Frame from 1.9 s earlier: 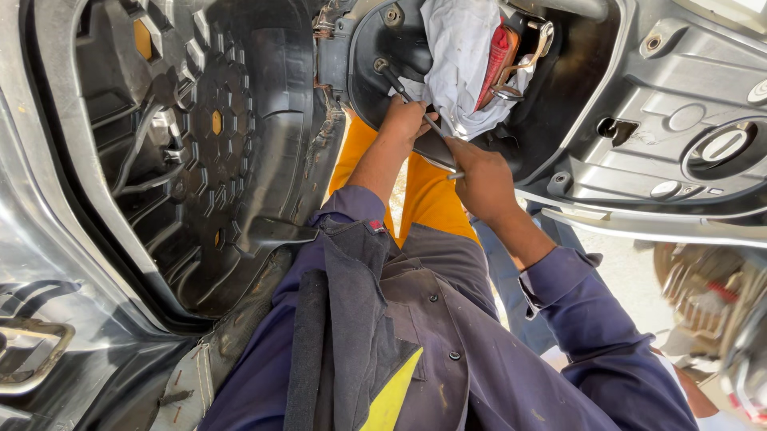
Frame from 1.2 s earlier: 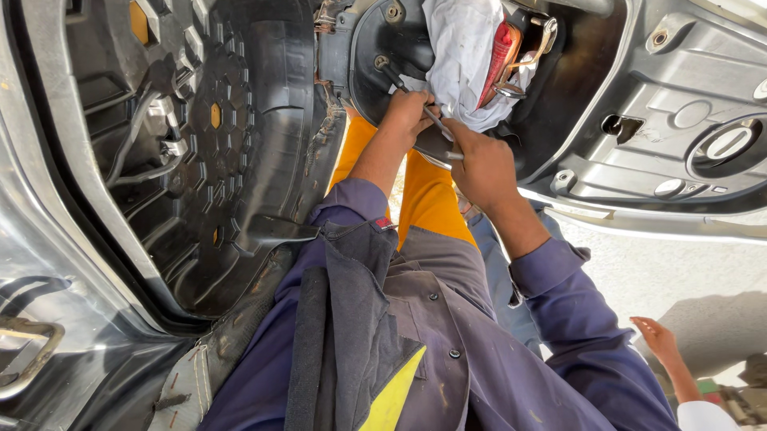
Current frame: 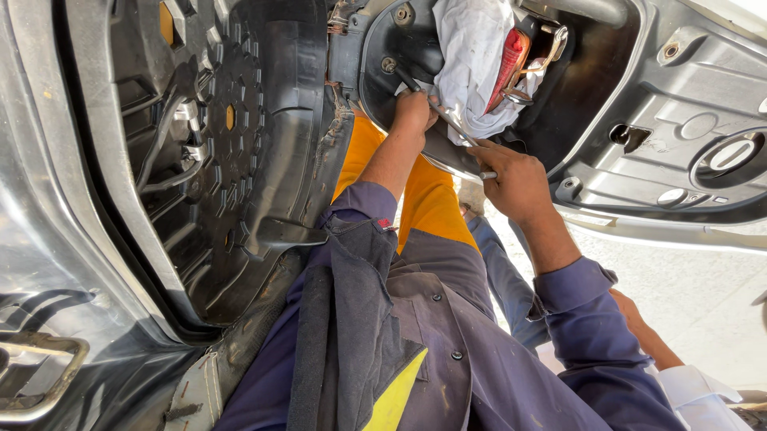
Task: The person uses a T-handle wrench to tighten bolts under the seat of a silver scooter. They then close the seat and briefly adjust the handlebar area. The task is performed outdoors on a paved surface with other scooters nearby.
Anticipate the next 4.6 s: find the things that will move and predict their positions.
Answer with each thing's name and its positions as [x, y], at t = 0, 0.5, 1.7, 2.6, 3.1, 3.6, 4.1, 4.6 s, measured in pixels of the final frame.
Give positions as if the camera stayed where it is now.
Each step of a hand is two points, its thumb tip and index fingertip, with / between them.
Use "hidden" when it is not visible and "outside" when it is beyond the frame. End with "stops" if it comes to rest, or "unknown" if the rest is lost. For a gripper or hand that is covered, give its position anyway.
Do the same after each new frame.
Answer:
T-handle socket wrench: [445, 116] [440, 117] [454, 95] [456, 108] [457, 108] [453, 99] stops
left hand: [426, 87]/[432, 85] [421, 98]/[426, 90] [416, 57]/[391, 64] [447, 74]/[456, 90] [444, 89]/[457, 80] [434, 93]/[451, 82] [431, 87]/[450, 85] [435, 78]/[458, 86]
right hand: [488, 173]/[470, 148] [473, 161]/[464, 148] [512, 140]/[487, 120] [468, 122]/[481, 99] [458, 121]/[466, 102] [458, 111]/[464, 99] [458, 112]/[459, 103] [456, 113]/[459, 96]

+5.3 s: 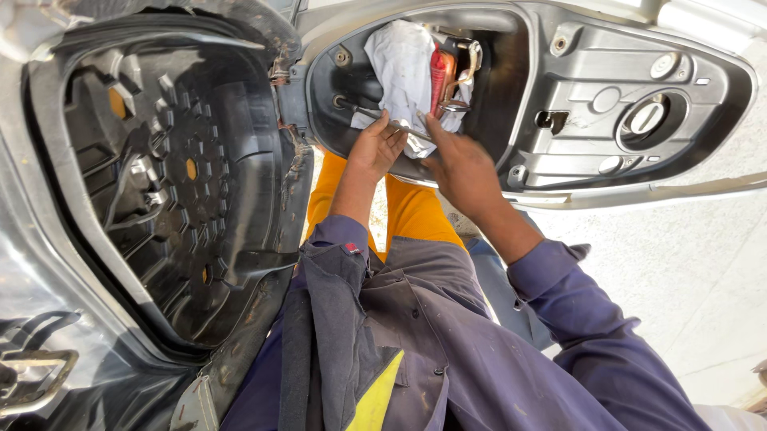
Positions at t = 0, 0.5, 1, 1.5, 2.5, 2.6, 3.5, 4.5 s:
T-handle socket wrench: [391, 123] [393, 124] [393, 122] [395, 120] [390, 121] [383, 122] [446, 164] [465, 191]
white cloth: [401, 79] [401, 79] [401, 79] [401, 79] [401, 79] [401, 79] [436, 118] [494, 123]
left hand: [385, 108]/[391, 113] [379, 115]/[387, 116] [380, 114]/[389, 117] [375, 110]/[384, 113] [380, 106]/[390, 111] [378, 106]/[389, 112] [417, 101]/[406, 109] [463, 141]/[435, 119]
right hand: [424, 164]/[428, 114] [426, 141]/[442, 158] [440, 154]/[423, 115] [429, 162]/[444, 111] [416, 147]/[398, 119] [413, 148]/[404, 108] [465, 152]/[446, 163] [447, 236]/[440, 237]

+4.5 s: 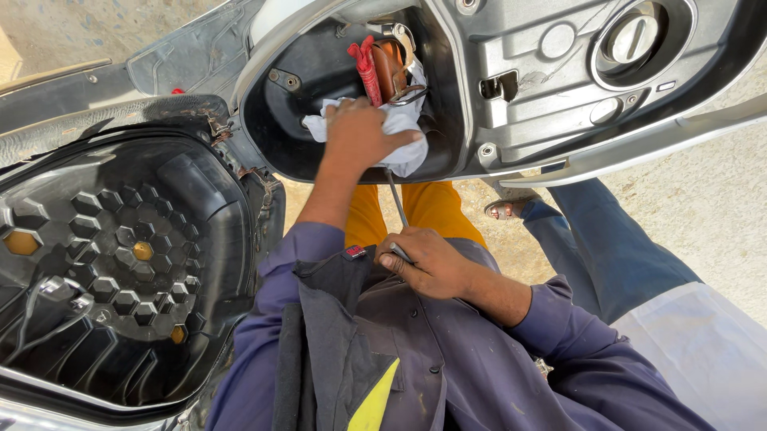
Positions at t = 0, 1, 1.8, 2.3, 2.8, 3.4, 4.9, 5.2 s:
T-handle socket wrench: [398, 206] [418, 197] [432, 200] [430, 194] [421, 192] [420, 191] [397, 197] [378, 207]
white cloth: [389, 134] [372, 137] stops
red fabric pouch: [366, 69] [355, 65] [355, 75] [352, 68] [349, 76] [368, 42] [354, 74] [354, 74]
brown glasses case: [388, 69] hidden [373, 65] hidden hidden [397, 93] [374, 81] [374, 81]
metal wristwatch: [403, 42] [355, 53] [374, 78] [368, 73] [362, 69] hidden [405, 57] [405, 57]
left hand: [414, 139]/[379, 126] [397, 71]/[397, 73] [388, 93]/[395, 82] [406, 70]/[402, 60] [398, 81]/[389, 73] [398, 84]/[397, 63] [290, 95]/[277, 85] [288, 71]/[275, 66]
right hand: [383, 260]/[382, 260] [407, 258]/[401, 247] [427, 270]/[418, 263] [429, 259]/[417, 252] [421, 258]/[411, 254] [416, 251]/[413, 249] [396, 236]/[391, 233] [379, 254]/[379, 257]

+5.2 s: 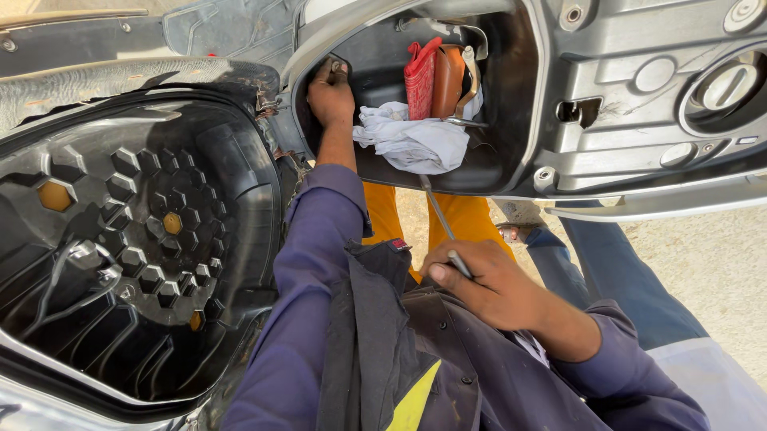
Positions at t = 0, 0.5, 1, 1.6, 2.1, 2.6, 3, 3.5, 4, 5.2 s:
T-handle socket wrench: [442, 220] [396, 89] [375, 93] [374, 73] [385, 66] [389, 72] [382, 79] [391, 80] [370, 78] hidden
left hand: [343, 58]/[330, 50] [342, 60]/[331, 55] [341, 63]/[337, 55] [342, 68]/[337, 54] [344, 67]/[337, 55] [345, 69]/[336, 58] [349, 68]/[337, 52] [379, 105]/[370, 86] [391, 143]/[388, 138] [397, 147]/[386, 143]
right hand: [439, 271]/[433, 273] [441, 92]/[426, 103] [405, 87]/[391, 97] [415, 36]/[401, 59] [446, 11]/[427, 41] [451, 21]/[435, 45] [428, 41]/[412, 62] [464, 46]/[413, 74] [396, 89]/[386, 79] unknown

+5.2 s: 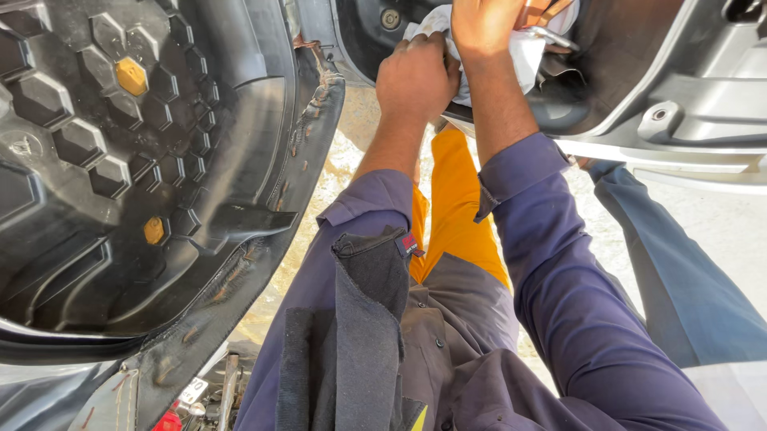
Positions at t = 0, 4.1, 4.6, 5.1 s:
white cloth: [461, 50] [482, 56] [478, 51] [451, 38]

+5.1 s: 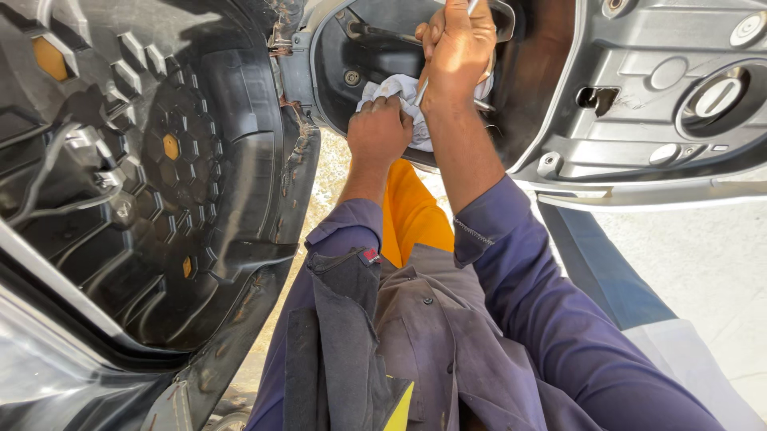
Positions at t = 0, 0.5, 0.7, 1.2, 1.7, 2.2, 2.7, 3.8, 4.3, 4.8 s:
T-handle socket wrench: [413, 42] [405, 32] [405, 39] [410, 75] [397, 108] [408, 108] [401, 104] [515, 174] [577, 261] [594, 235]
white cloth: [405, 105] [424, 113] [418, 112] [414, 113] [414, 106] [420, 108] [398, 91] [434, 115] stops
red fabric pouch: [443, 46] [443, 46] [443, 46] [443, 46] [443, 46] [443, 46] [443, 46] [443, 46] [443, 46] [457, 32]
brown glasses case: [450, 71] [450, 71] [450, 71] [450, 71] [450, 71] [450, 71] [450, 71] [450, 71] [450, 71] [543, 34]
left hand: [405, 116]/[395, 112] [405, 114]/[397, 110] [406, 115]/[397, 110] [415, 114]/[401, 76] [415, 116]/[401, 119] [417, 117]/[404, 115] [413, 120]/[392, 101] [396, 100]/[399, 79] [521, 19]/[509, 20] [517, 61]/[505, 57]
right hand: outside/[450, 9] [438, 81]/[422, 29] [427, 40]/[448, 58] [446, 106]/[442, 87] [433, 134]/[439, 132] [451, 146]/[443, 123] [421, 141]/[409, 124] [554, 234]/[548, 218] [630, 303]/[617, 289] [634, 278]/[628, 255]

